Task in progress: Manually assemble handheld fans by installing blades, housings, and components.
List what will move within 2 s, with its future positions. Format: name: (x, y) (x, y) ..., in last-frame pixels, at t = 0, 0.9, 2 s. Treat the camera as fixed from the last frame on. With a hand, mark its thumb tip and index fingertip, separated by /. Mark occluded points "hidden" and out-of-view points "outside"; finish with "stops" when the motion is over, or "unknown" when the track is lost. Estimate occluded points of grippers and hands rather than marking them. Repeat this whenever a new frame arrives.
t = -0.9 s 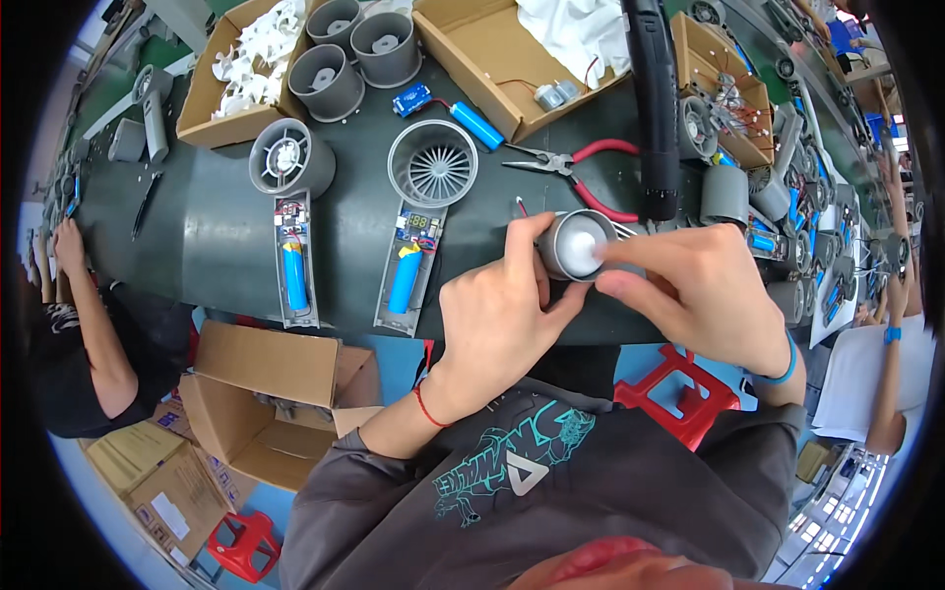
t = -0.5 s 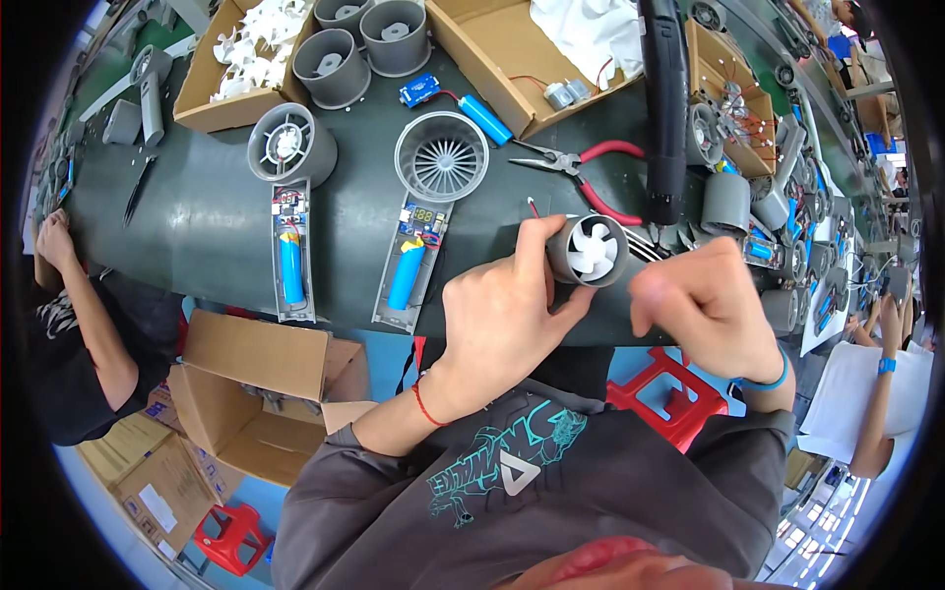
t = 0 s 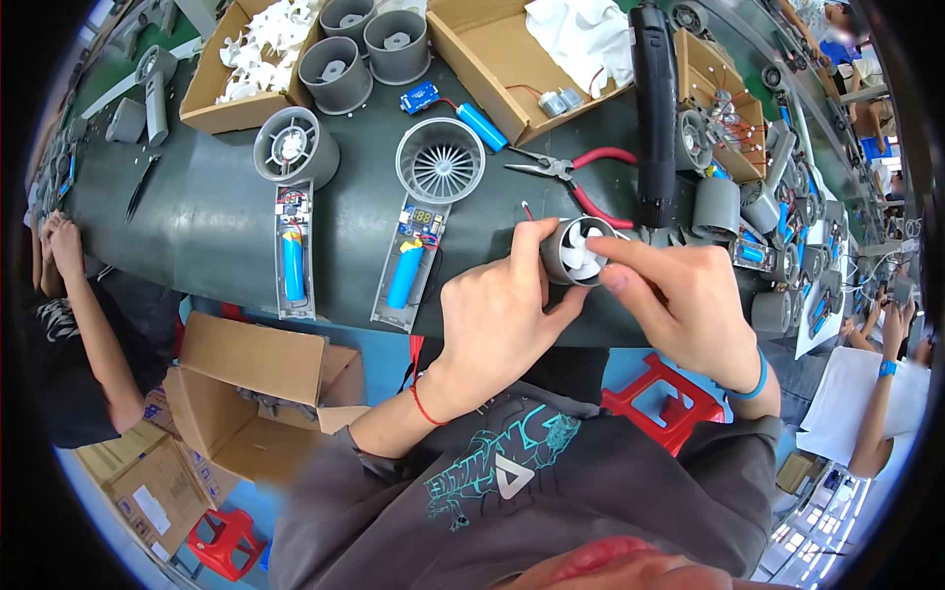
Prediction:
grey cylindrical motor housing with white fan blade: (579, 251) (605, 252) (610, 301)
grey fan body with round grille and blue battery: (427, 214) (427, 214) (521, 245)
left hand: (574, 286)/(550, 229) (441, 259)/(391, 180) (501, 285)/(493, 209)
right hand: (615, 275)/(604, 247) (590, 292)/(611, 203) (590, 343)/(585, 292)

